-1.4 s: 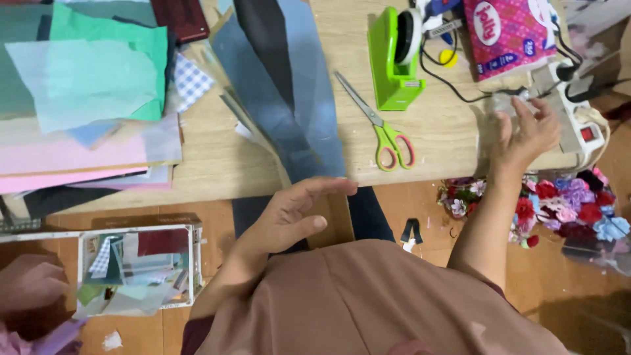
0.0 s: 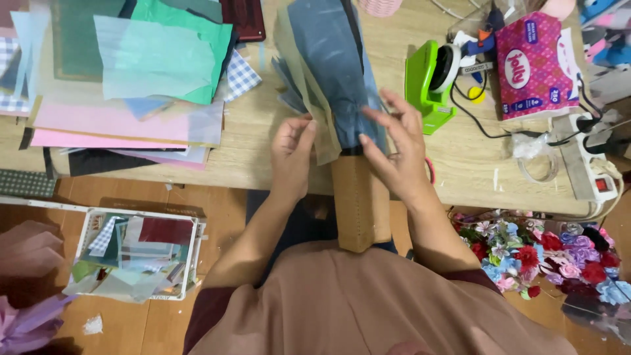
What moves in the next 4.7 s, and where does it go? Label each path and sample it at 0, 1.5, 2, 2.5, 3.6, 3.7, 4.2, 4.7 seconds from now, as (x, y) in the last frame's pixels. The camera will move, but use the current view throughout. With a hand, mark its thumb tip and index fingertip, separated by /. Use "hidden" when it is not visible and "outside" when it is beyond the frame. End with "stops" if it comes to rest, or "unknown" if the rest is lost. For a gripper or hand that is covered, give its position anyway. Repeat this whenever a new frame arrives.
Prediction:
blue paper bouquet with cardboard handle: (347, 123) (328, 122) (317, 120) (311, 115) (280, 105) (278, 103) (323, 98) (302, 97)
large translucent beige sheet: (306, 84) (363, 54) (389, 54) (392, 61) (551, 42) (574, 46) (537, 58) (354, 81)
blue gingham paper piece: hidden (303, 100) (340, 119) (340, 99) (296, 85) (299, 76) (352, 62) hidden
left hand: (312, 123)/(313, 126) (348, 136)/(303, 122) (339, 129)/(282, 106) (326, 124)/(266, 101) (281, 116)/(232, 92) (285, 111)/(236, 89) (324, 97)/(257, 72) (322, 124)/(323, 88)
right hand: (357, 138)/(362, 111) (400, 105)/(397, 110) (400, 113)/(393, 114) (420, 102)/(424, 108) (560, 115)/(559, 130) (566, 119)/(573, 126) (517, 125)/(538, 126) (351, 207)/(352, 164)

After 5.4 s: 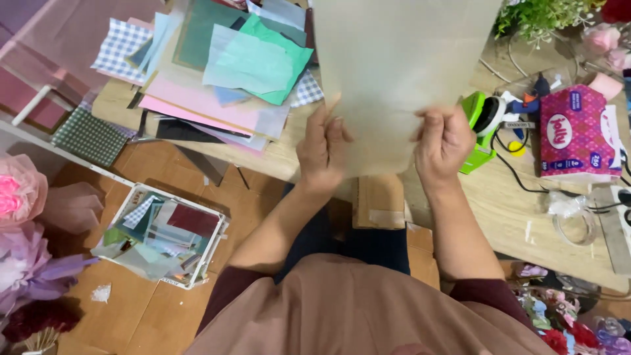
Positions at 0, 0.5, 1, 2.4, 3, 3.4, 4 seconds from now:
blue paper bouquet with cardboard handle: (380, 192) (380, 192) (380, 192) (380, 192) (380, 192) (380, 192) (385, 110)
large translucent beige sheet: (394, 69) (89, 82) (136, 91) (210, 51) (227, 55) (218, 55) (218, 55)
green and pale blue paper sheets: (256, 61) (249, 59) (254, 55) (256, 54) outside (251, 50) (265, 50)
left hand: (335, 121)/(329, 99) (88, 139)/(68, 128) (118, 135)/(100, 124) (253, 96)/(213, 70) (273, 109)/(254, 94) (262, 108)/(251, 90) (377, 117)/(374, 111)
right hand: (431, 109)/(419, 113) (257, 109)/(250, 57) (262, 95)/(258, 68) (262, 94)/(246, 75) (287, 31)/(271, 8) (264, 58)/(264, 23) (406, 117)/(409, 105)

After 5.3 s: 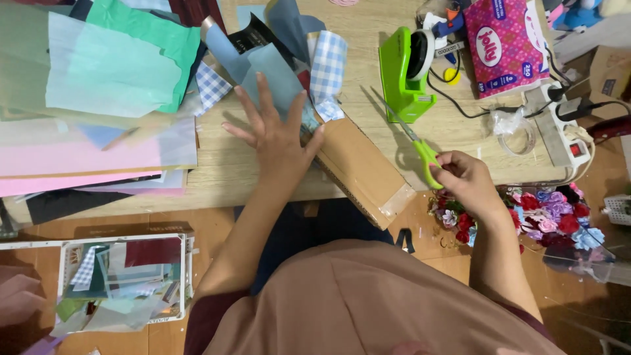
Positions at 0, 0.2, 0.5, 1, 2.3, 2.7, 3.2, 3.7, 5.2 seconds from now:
green-handled scissors: (417, 143) (409, 160) (372, 170) (357, 164) (340, 153) (401, 129) (404, 132) (393, 136) (393, 136)
blue gingham paper piece: (327, 71) (327, 71) (327, 71) (327, 71) (327, 71) (327, 71) (327, 71) (327, 71) (348, 64)
left hand: (325, 122)/(304, 94) (326, 123)/(301, 95) (326, 124)/(302, 94) (323, 126)/(297, 96) (321, 126)/(297, 103) (323, 129)/(295, 98) (290, 130)/(235, 106) (297, 106)/(256, 77) (314, 123)/(331, 95)
right hand: (431, 174)/(432, 169) (431, 186)/(418, 197) (410, 185)/(394, 209) (388, 185)/(382, 204) (364, 178)/(368, 187) (408, 164)/(412, 158) (412, 161)/(422, 152) (410, 149)/(419, 134) (335, 108)/(353, 68)

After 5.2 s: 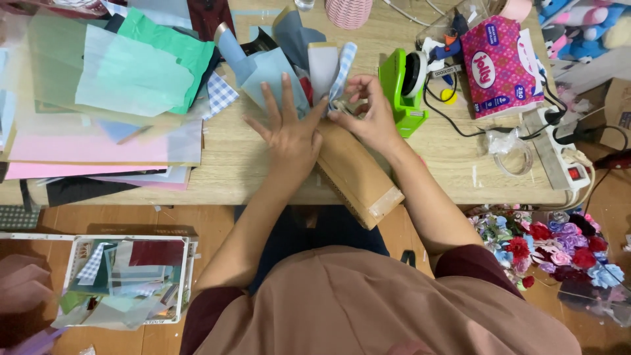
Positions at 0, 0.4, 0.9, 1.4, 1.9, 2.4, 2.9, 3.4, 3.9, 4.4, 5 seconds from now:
blue paper bouquet with cardboard handle: (315, 118) (318, 114) (318, 113) (318, 112) (316, 111) (317, 110) (322, 109) (323, 108) (327, 114) (334, 110) (337, 108)
blue gingham paper piece: (342, 74) (337, 89) (351, 87) (359, 80) (367, 77) (354, 83) (359, 95) (373, 82) stops
small white gold-edged sheet: (322, 67) (322, 67) (322, 67) (322, 67) (322, 67) (322, 67) (322, 67) (322, 67) (342, 62) (335, 69) (325, 54)
left hand: (310, 127)/(326, 101) (312, 127)/(328, 108) (311, 129)/(327, 108) (312, 130)/(324, 108) (312, 132)/(323, 110) (330, 117)/(323, 95) (328, 106)/(317, 90) (330, 102)/(325, 108) (336, 91)/(331, 49) (321, 47)/(319, 43) (295, 25)/(295, 22)
right hand: (330, 114)/(349, 79) (345, 105)/(358, 72) (359, 92)/(366, 70) (372, 82)/(371, 71) (379, 75)/(381, 63) (371, 97)/(365, 88) (367, 114)/(368, 101) (337, 101)/(336, 97) (341, 97)/(351, 102) (349, 99)/(346, 102) (351, 103)/(346, 106)

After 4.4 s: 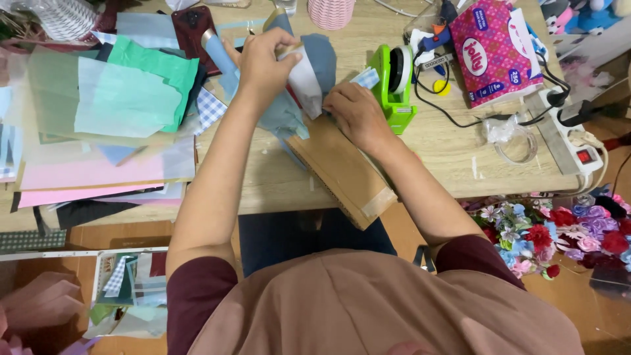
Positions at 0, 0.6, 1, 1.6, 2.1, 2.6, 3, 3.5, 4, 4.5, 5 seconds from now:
blue paper bouquet with cardboard handle: (311, 118) (314, 115) (312, 110) (304, 108) (295, 98) stops
small white gold-edged sheet: (303, 79) (291, 66) (280, 60) (240, 48) (279, 170) (267, 180) (270, 161) (262, 166) (224, 167) (255, 203) (236, 191)
left hand: (300, 55)/(297, 51) (271, 36)/(270, 33) (257, 22)/(257, 21) (187, 10)/(188, 8) (271, 108)/(277, 110) (323, 174)/(240, 146) (268, 148)/(223, 125) (256, 145)/(213, 125) (280, 157)/(286, 169) (291, 176)/(295, 196) (283, 173)/(281, 192)
right hand: (331, 104)/(328, 107) (334, 107)/(330, 111) (336, 104)/(332, 110) (326, 116)/(329, 87) (331, 151)/(316, 122) (316, 152)/(320, 141) (335, 132)/(343, 110) (333, 131)/(328, 139) (351, 179)/(330, 114) (318, 155)/(313, 152) (312, 215)/(349, 135)

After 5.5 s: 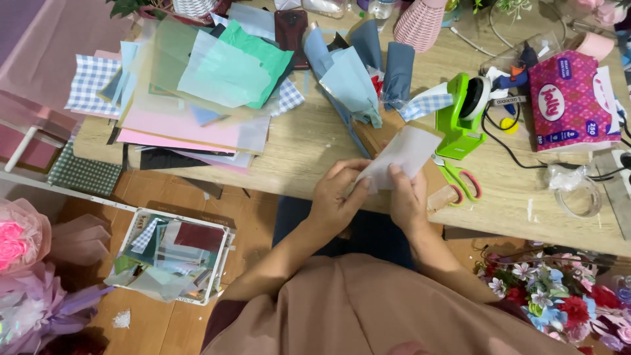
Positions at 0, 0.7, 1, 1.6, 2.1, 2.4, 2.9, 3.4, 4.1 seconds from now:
small white gold-edged sheet: (400, 158) (355, 169) (350, 173) (342, 165) (299, 141) (270, 37) (202, 79) (210, 80) (222, 75)
left hand: (371, 179)/(370, 183) (336, 156)/(336, 145) (331, 147)/(340, 152) (312, 140)/(326, 152) (249, 136)/(259, 153) (142, 168)/(170, 181) (201, 122)/(201, 106) (231, 113)/(214, 97) (234, 115)/(229, 94)
right hand: (397, 170)/(398, 148) (390, 166)/(383, 168) (376, 169)/(357, 172) (373, 171)/(367, 193) (331, 134)/(333, 155) (281, 31)/(304, 51) (218, 112)/(223, 104) (226, 118)/(232, 67) (266, 131)/(242, 125)

